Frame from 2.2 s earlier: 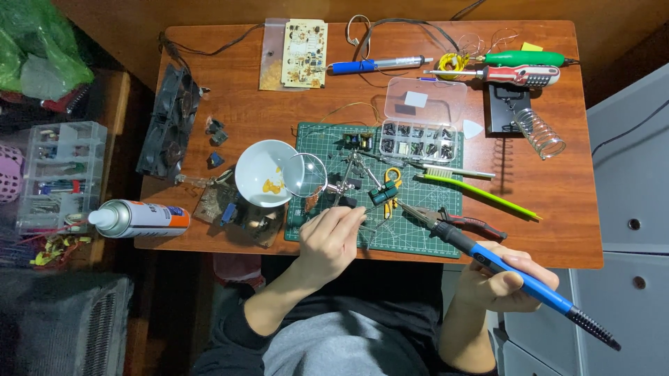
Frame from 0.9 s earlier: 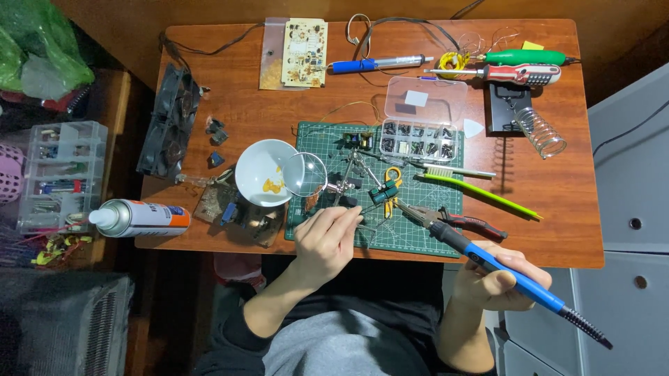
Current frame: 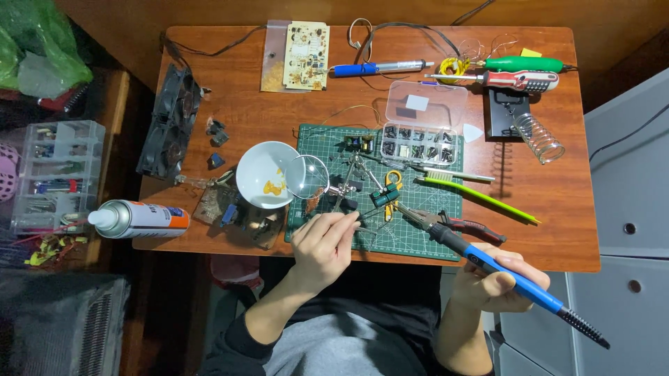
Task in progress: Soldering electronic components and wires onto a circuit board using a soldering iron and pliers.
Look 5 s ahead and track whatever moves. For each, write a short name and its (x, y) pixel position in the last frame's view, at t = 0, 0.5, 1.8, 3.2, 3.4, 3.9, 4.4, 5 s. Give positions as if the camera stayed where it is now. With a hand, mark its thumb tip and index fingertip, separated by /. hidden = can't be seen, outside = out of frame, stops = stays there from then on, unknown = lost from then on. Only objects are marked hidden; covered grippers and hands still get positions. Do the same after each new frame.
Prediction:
right hand: (503, 274)/(506, 265) (513, 279)/(511, 266) (521, 280)/(518, 266) (514, 272)/(511, 261) stops

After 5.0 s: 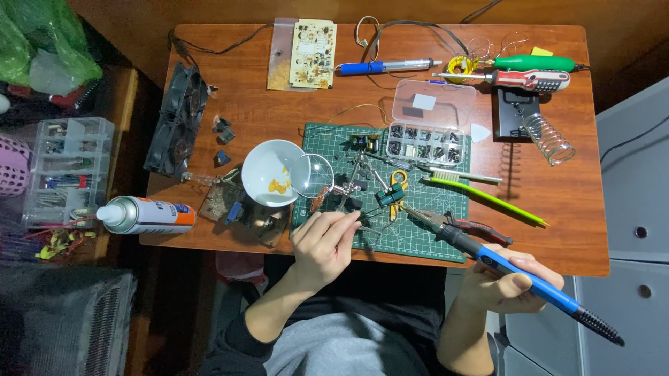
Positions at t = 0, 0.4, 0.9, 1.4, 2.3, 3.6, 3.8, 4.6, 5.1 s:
black tweezers: (364, 215) (364, 218) (364, 218) (361, 226) (387, 260) (381, 243) (373, 234) (376, 229) (379, 231)
left hand: (357, 218)/(357, 214) (358, 222)/(357, 215) (357, 221)/(358, 215) (354, 230)/(354, 224) (386, 263)/(386, 259) (380, 244)/(377, 245) (377, 236)/(371, 241) (374, 233)/(370, 241) (382, 228)/(376, 236)
right hand: (521, 274)/(518, 265) (518, 273)/(515, 262) (518, 274)/(517, 261) (517, 273)/(515, 262) (519, 263)/(515, 255) (524, 267)/(519, 254) (525, 270)/(521, 259) (538, 271)/(528, 259) (538, 269)/(529, 259)

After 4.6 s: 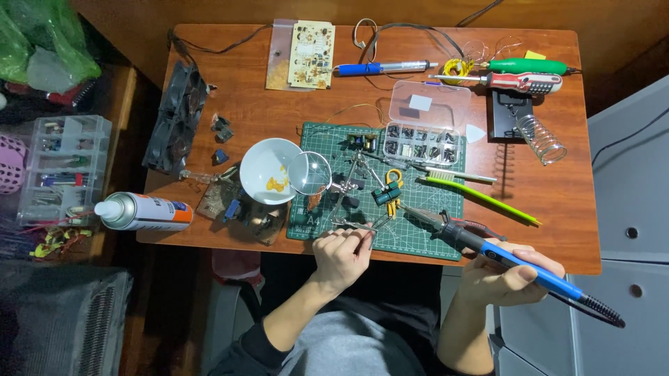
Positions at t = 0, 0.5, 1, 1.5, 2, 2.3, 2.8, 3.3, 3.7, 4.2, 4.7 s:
blue soldering iron: (510, 261) (507, 259) (507, 258) (507, 258) (505, 256) (502, 254) (498, 252) (501, 255) stops
black tweezers: (373, 228) (375, 229) (369, 249) (378, 257) (359, 231) (363, 223) stops
left hand: (371, 231)/(367, 239) (379, 226)/(373, 234) (367, 266)/(369, 252) (376, 271)/(379, 260) (358, 233)/(356, 228) (360, 226)/(356, 221) stops
right hand: (531, 266)/(521, 255) (530, 265)/(522, 256) (527, 263)/(521, 255) (528, 263)/(520, 255) (524, 261)/(516, 249) (520, 258)/(511, 250) (514, 256)/(508, 248) (519, 258)/(513, 252) stops

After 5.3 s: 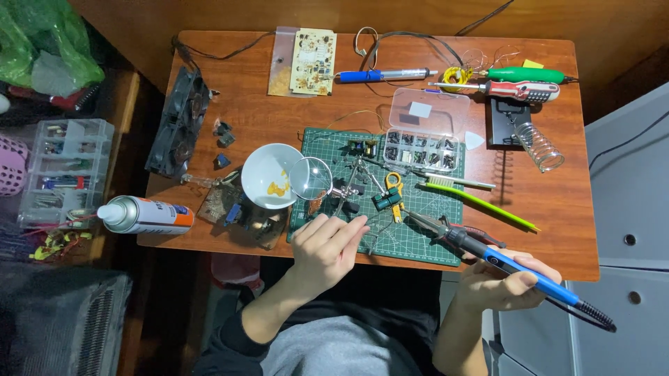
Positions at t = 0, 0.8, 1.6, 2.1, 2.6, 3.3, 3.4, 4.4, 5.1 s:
blue soldering iron: (508, 266) (506, 265) (508, 268) (515, 288) (532, 286) (507, 276) (506, 270) (552, 214) (528, 217)
black tweezers: (370, 220) (373, 220) (342, 242) (352, 255) (358, 258) (326, 240) stops
left hand: (365, 224)/(364, 219) (368, 222)/(369, 219) (337, 245)/(338, 237) (343, 262)/(343, 260) (364, 258)/(358, 254) (351, 265)/(360, 261) (360, 276)/(374, 270) (416, 78)/(419, 82) (444, 64)/(439, 72)
right hand: (533, 274)/(521, 263) (528, 271)/(519, 260) (538, 277)/(523, 263) (545, 300)/(540, 291) (562, 311)/(551, 288) (533, 302)/(526, 279) (530, 296)/(522, 273) (562, 247)/(560, 233) (537, 247)/(549, 229)

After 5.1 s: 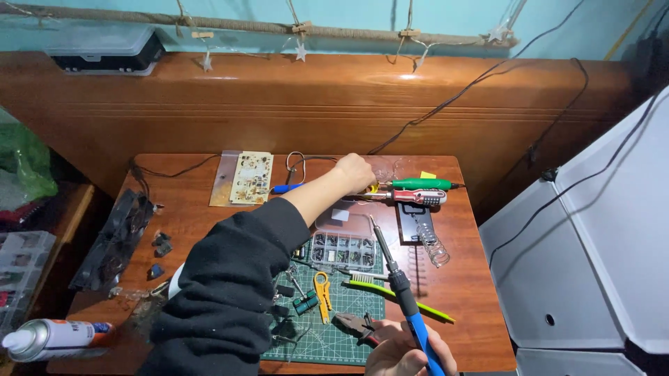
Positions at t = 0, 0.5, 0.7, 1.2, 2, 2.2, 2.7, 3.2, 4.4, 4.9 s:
blue soldering iron: (415, 322) (415, 320) (422, 325) (425, 326) (404, 343) (406, 344) (462, 360) (458, 298) (443, 270) (438, 264)
tangle of thin solder wire: (385, 173) (362, 178) (361, 179) (338, 119) (285, 256) (275, 266) (249, 258) (257, 268) (255, 270) (257, 275)
left hand: (365, 180)/(364, 185) (358, 183)/(358, 164) (354, 178)/(354, 171) (336, 95)/(336, 99) (315, 235)/(306, 227) (303, 238)/(297, 231) (272, 232)/(270, 221) (286, 262)/(284, 250) (291, 270)/(289, 259) (290, 273)/(289, 262)
right hand: (422, 353)/(434, 332) (422, 349)/(431, 330) (431, 348)/(438, 330) (435, 359)/(443, 342) (413, 371)/(426, 356) (414, 368)/(427, 354) (473, 373)/(484, 359) (466, 295)/(472, 290) (444, 265)/(450, 258) (427, 266)/(452, 257)

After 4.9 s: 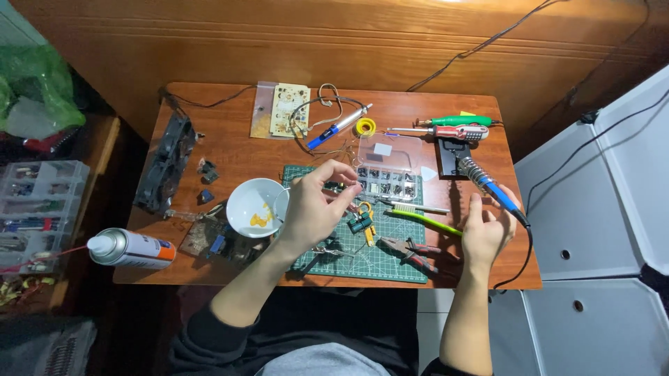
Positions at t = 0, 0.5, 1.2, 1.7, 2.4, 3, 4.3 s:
yellow wire stripper: (367, 223) (367, 223) (367, 223) (367, 223) (367, 223) (367, 223) (375, 211)
tangle of thin solder wire: (359, 175) (361, 186) (359, 183) (353, 166) (365, 181) (348, 199) (346, 203)
left hand: (360, 190)/(359, 180) (360, 187)/(361, 175) (355, 193)/(369, 176) (339, 150)/(331, 153) (355, 175)/(358, 180) (330, 195)/(337, 208) (341, 206)/(351, 205)
right hand: (472, 195)/(499, 186) (364, 217)/(371, 200) (372, 191)/(363, 190) (378, 192)/(371, 202) (371, 186)/(362, 186) (377, 228)/(383, 219) (371, 225)/(384, 199)

